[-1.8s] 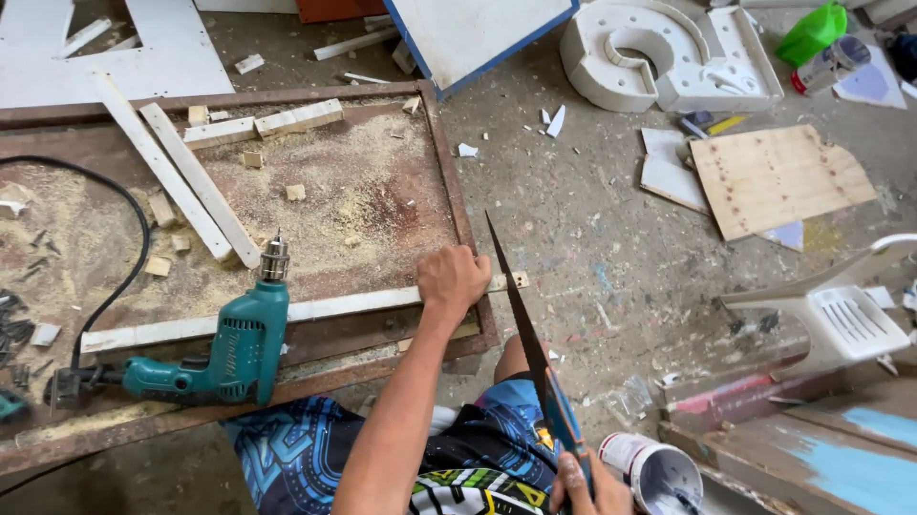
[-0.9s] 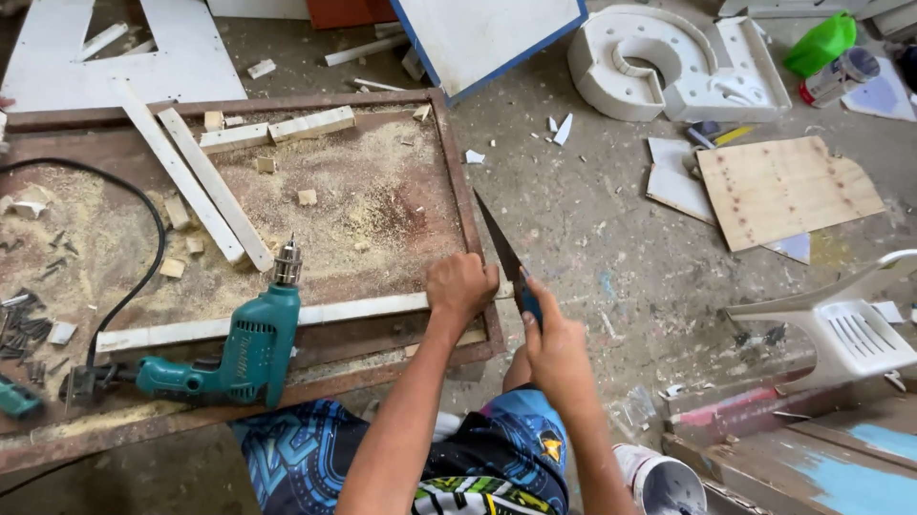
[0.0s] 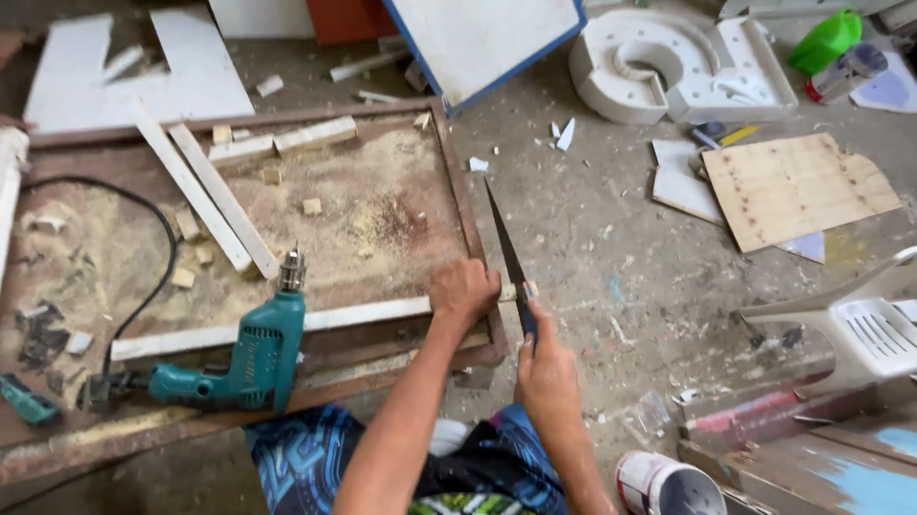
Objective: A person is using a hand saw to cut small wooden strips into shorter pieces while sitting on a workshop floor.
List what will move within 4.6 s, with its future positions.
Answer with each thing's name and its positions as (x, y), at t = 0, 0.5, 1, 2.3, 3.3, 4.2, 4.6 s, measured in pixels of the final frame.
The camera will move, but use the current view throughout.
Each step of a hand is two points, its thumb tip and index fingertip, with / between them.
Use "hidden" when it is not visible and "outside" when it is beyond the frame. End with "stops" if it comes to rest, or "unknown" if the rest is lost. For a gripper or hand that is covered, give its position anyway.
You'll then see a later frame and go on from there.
hand saw with blue and orange handle: (520, 290) (529, 310) (549, 358) (517, 276) (551, 363) (519, 295) (521, 296)
left hand: (485, 270)/(478, 289) (482, 262)/(475, 284) (481, 265)/(476, 283) (486, 267)/(475, 287) (482, 272)/(477, 293) (487, 273)/(476, 295) (506, 278)/(532, 263)
right hand: (539, 351)/(539, 305) (537, 378)/(544, 335) (573, 419)/(572, 368) (533, 314)/(528, 277) (577, 428)/(577, 384) (523, 362)/(535, 319) (532, 352)/(535, 302)

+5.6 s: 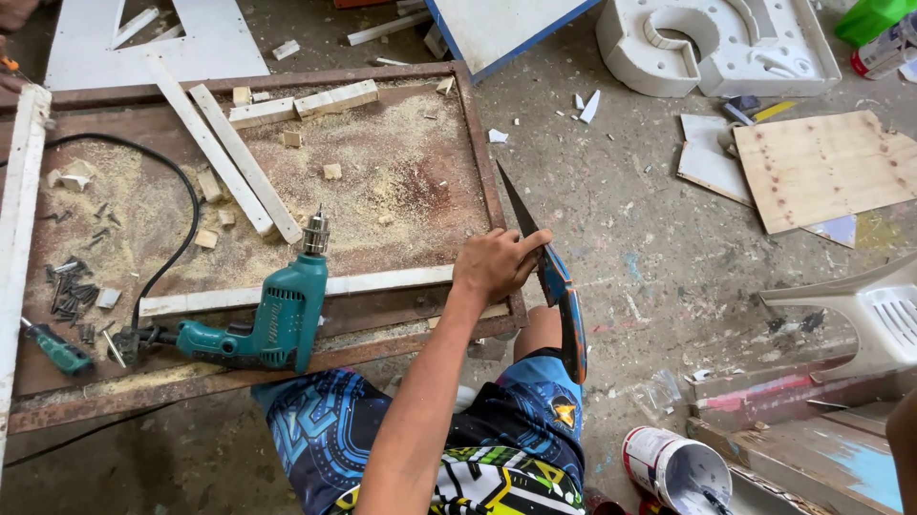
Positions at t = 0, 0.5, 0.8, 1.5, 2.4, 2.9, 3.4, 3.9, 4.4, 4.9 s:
hand saw with blue and orange handle: (552, 272) (548, 270) (550, 270) (562, 280) (567, 289) (544, 269) (544, 270) (544, 271) (590, 371) (559, 276)
long white wooden strip: (347, 285) (346, 284) (345, 283) (359, 292) (348, 287) (340, 287) (384, 291) (339, 284) (338, 292) (330, 295)
left hand: (539, 249)/(552, 236) (536, 249)/(550, 237) (536, 249)/(551, 236) (555, 265)/(558, 248) (506, 239)/(499, 243) (499, 229)/(493, 244) (527, 247)/(523, 261) (494, 229)/(490, 246) (493, 237)/(491, 253) (492, 237)/(489, 252)

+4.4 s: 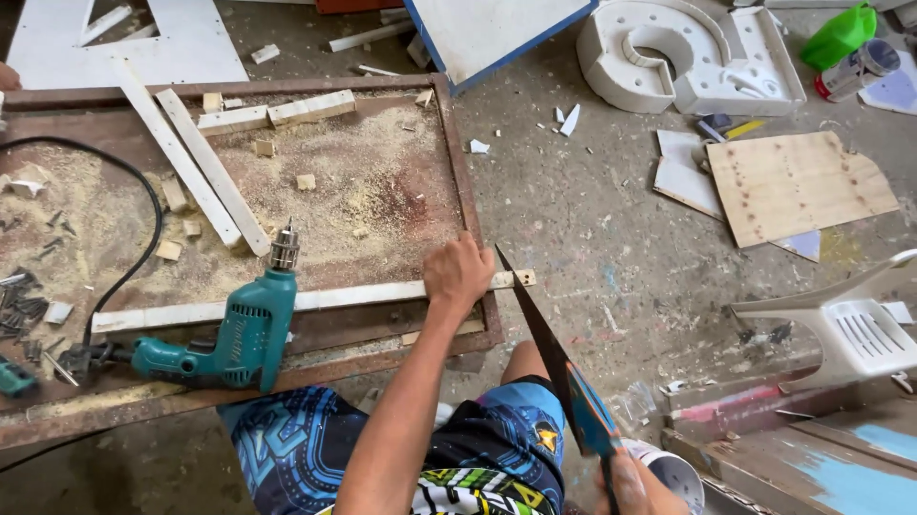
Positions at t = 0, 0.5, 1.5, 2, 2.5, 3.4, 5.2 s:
hand saw with blue and orange handle: (567, 379) (538, 286) (578, 365) (563, 366) (572, 371) (581, 379) (560, 373)
long white wooden strip: (315, 300) (306, 304) (315, 309) (315, 309) (316, 308) (313, 242) outside
left hand: (473, 247)/(471, 262) (472, 246)/(469, 261) (295, 345)/(223, 315) (298, 343)/(225, 310) (381, 297)/(396, 283) (391, 207)/(393, 207) outside
right hand: (626, 446)/(594, 464) (562, 333)/(546, 358) (606, 415)/(586, 433) (590, 415)/(573, 434) (601, 423)/(583, 444) (608, 431)/(590, 452) (583, 422)/(570, 441)

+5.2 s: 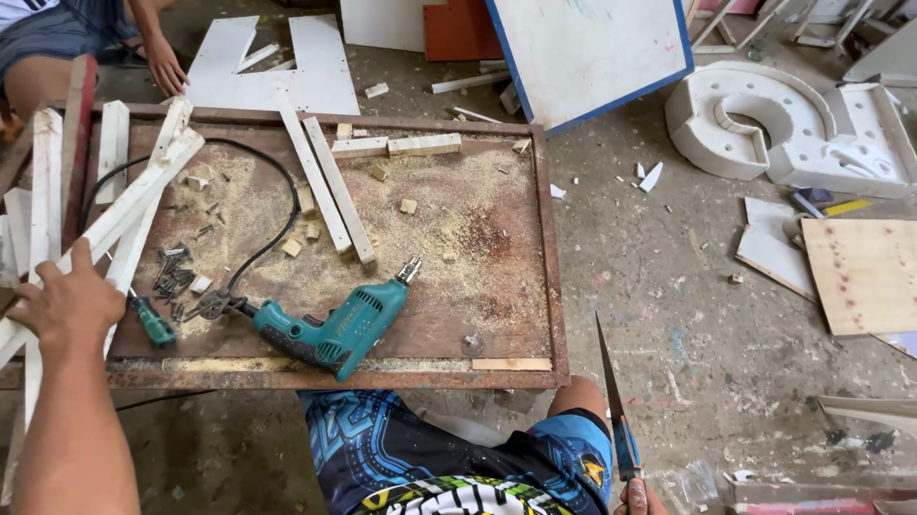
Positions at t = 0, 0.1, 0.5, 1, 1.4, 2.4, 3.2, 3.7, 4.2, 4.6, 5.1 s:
hand saw with blue and orange handle: (619, 422) (616, 422) (616, 428) (606, 418) (617, 424) (697, 425) (667, 327) (639, 311) (655, 330) (640, 327) (644, 335)
long white wooden strip: (89, 246) (98, 246) (93, 304) (161, 286) stops
long white wooden strip: (126, 260) (126, 260) (126, 260) (118, 281) (138, 272) (537, 337) (462, 352) (464, 352) (471, 340) (457, 331) (448, 329)
left hand: (102, 292)/(78, 245) (86, 288)/(81, 241) (120, 296)/(92, 274) (138, 301)/(95, 317) (132, 300)/(118, 314) (476, 366)/(475, 341) (405, 324)/(366, 271) (394, 327)/(386, 277) (383, 335)/(368, 281) (381, 337)/(366, 288) (376, 336)/(359, 288)
right hand: (639, 478)/(622, 497) (639, 480)/(623, 499) (637, 483)/(622, 505) (629, 478)/(613, 497) (637, 486)/(621, 506) (675, 482)/(670, 486) (647, 357)/(647, 361) (614, 311)/(619, 328) (623, 317)/(627, 336) (603, 315)/(609, 333) (644, 318)/(624, 332)

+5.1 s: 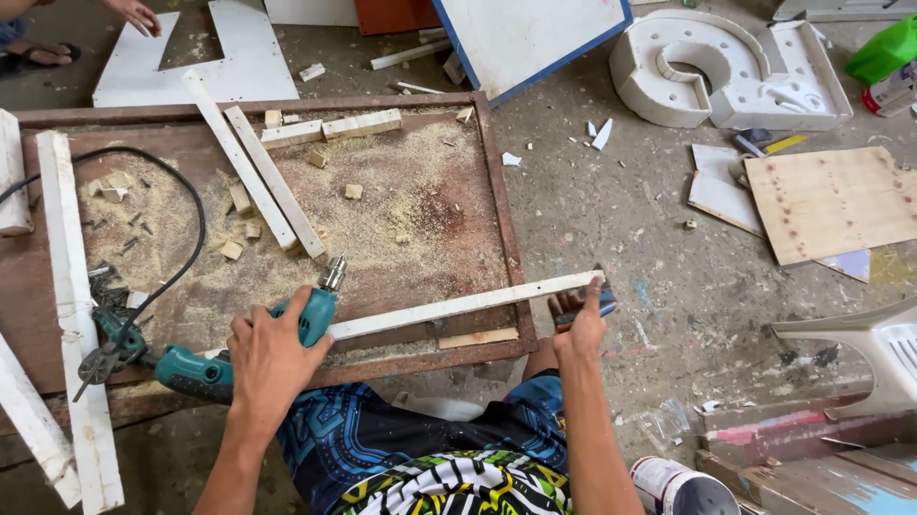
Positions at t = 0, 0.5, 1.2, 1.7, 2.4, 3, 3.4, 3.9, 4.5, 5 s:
hand saw with blue and orange handle: (603, 298) (615, 297) (625, 298) (625, 269) (555, 290) (556, 291) (556, 297) stops
teal corded electric drill: (278, 346) (296, 345) (307, 345) (328, 303) (328, 303) (319, 289) (326, 355) (314, 312) (305, 330) (290, 310)
long white wooden strip: (404, 318) (391, 319) (377, 323) (377, 318) (366, 312) (380, 297) stops
left hand: (328, 336)/(302, 288) (346, 331)/(319, 284) (361, 327)/(321, 272) (501, 305)/(488, 289) (504, 297)/(491, 283) (353, 287)/(311, 288) (366, 348)/(307, 318) (360, 314)/(312, 271) (349, 330)/(307, 279) (336, 312)/(297, 262)
right hand: (602, 280)/(585, 297) (600, 283)/(593, 290) (591, 300)/(601, 314) (603, 302)/(595, 308) (553, 357)/(549, 361) (548, 359)/(544, 365) stops

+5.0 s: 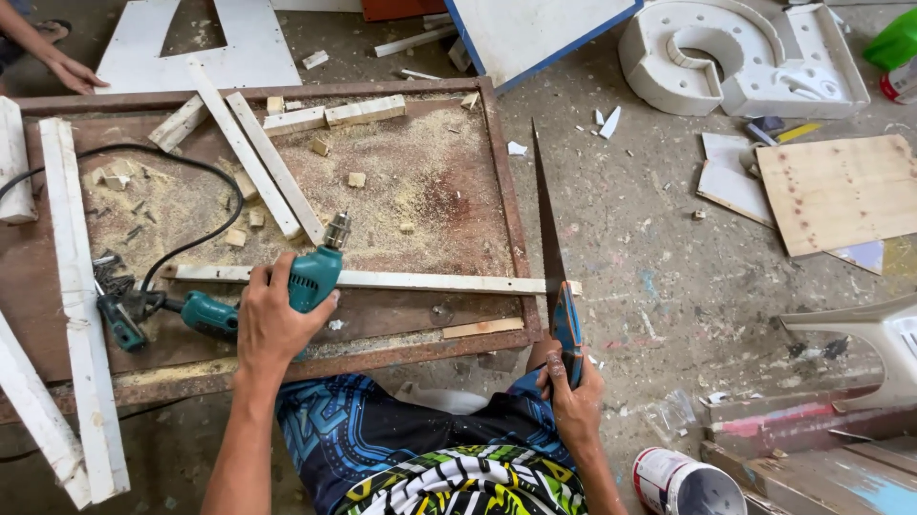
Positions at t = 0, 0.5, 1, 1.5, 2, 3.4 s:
hand saw with blue and orange handle: (559, 290) (561, 288) (565, 289) (582, 282) (562, 279) (590, 401)
long white wooden strip: (375, 280) (375, 280) (375, 280) (379, 269) (382, 271) (392, 249)
left hand: (335, 300)/(296, 250) (334, 292)/(294, 251) (343, 291)/(292, 250) (511, 278)/(507, 263) (516, 261)/(505, 263) (515, 242)/(510, 256)
right hand: (550, 357)/(546, 361) (550, 354)/(546, 355) (555, 354)/(552, 350) (572, 350)/(565, 353) (556, 338)/(552, 348) (617, 444)/(600, 435)

